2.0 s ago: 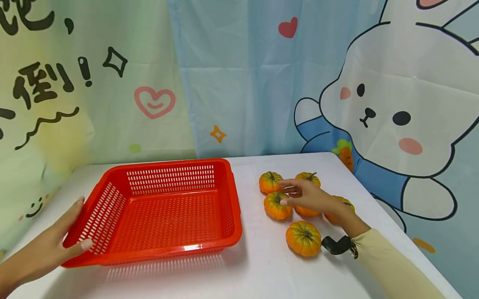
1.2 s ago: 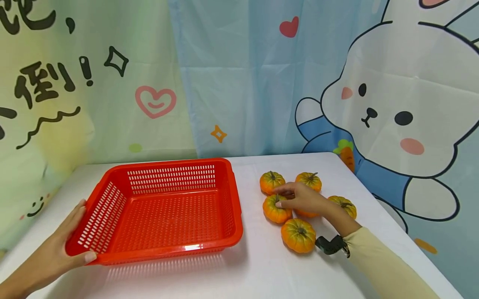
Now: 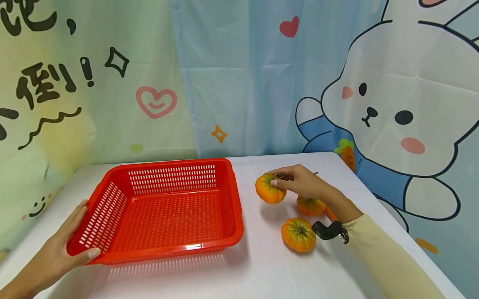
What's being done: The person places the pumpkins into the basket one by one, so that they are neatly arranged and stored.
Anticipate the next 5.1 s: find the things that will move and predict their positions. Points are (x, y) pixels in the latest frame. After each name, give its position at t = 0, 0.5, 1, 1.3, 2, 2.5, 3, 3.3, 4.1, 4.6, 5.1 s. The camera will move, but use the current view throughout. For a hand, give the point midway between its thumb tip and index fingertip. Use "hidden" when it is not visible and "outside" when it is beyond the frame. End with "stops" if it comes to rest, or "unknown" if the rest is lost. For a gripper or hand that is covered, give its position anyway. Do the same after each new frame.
small orange pumpkin: (270, 189) (253, 179) (228, 169) (216, 166) (184, 175) (166, 177) (164, 193) (157, 199) (145, 204) stops
right hand: (275, 178) (259, 168) (235, 159) (224, 157) (190, 167) (173, 171) (171, 186) (174, 192) (167, 197) (176, 192) (175, 183)

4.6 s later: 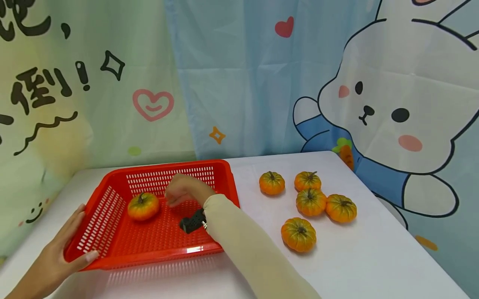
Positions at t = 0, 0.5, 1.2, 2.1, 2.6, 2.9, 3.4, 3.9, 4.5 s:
right hand: (174, 195) (174, 185) (213, 170) (268, 183) (296, 196) (305, 202) (306, 211) (301, 217) (298, 224)

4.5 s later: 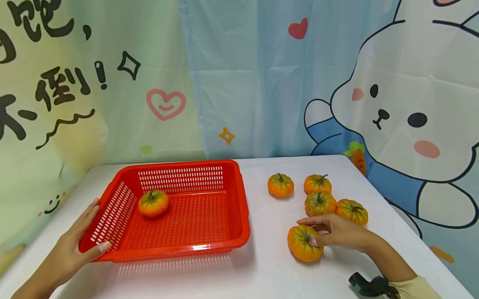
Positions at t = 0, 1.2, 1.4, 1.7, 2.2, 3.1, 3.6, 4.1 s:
small orange pumpkin: (305, 243) (282, 214) (277, 208) (268, 201) (249, 192) (228, 179) (212, 174) (192, 171)
right hand: (307, 228) (287, 202) (283, 196) (276, 190) (258, 181) (238, 168) (222, 163) (203, 161)

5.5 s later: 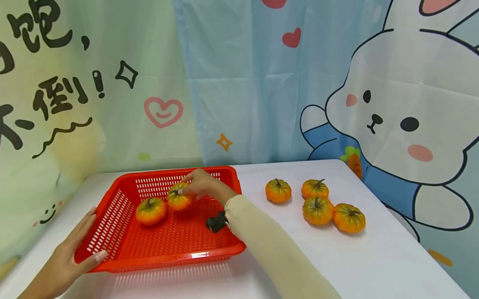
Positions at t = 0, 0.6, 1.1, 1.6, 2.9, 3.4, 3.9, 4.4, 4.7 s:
small orange pumpkin: (180, 197) (188, 207) (184, 206) (177, 208) stops
right hand: (188, 187) (196, 199) (197, 197) (199, 199) (200, 178) (215, 171) (232, 170) (247, 172) (258, 175)

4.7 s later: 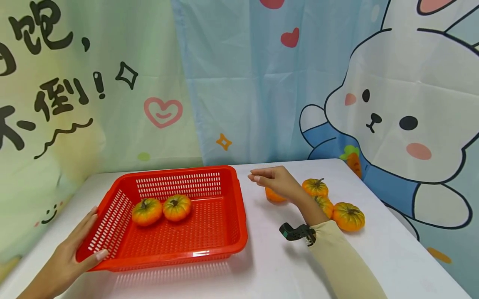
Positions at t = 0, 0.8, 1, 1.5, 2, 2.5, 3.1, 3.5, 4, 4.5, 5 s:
small orange pumpkin: (275, 194) (275, 194) (275, 194) (275, 194) (275, 191) (272, 189) (260, 178) (254, 173) (241, 169) (223, 169) (207, 176)
right hand: (258, 174) (284, 169) (284, 171) (282, 175) (279, 180) (277, 179) (267, 169) (262, 164) (249, 161) (229, 159) (212, 165)

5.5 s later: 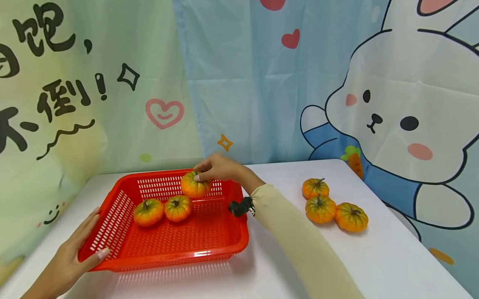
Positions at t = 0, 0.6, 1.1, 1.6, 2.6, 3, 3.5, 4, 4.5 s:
small orange pumpkin: (196, 184) (204, 194) (203, 203) stops
right hand: (202, 175) (208, 185) (206, 193) (204, 189) (210, 180) (223, 182) (242, 185) (267, 192) (291, 193)

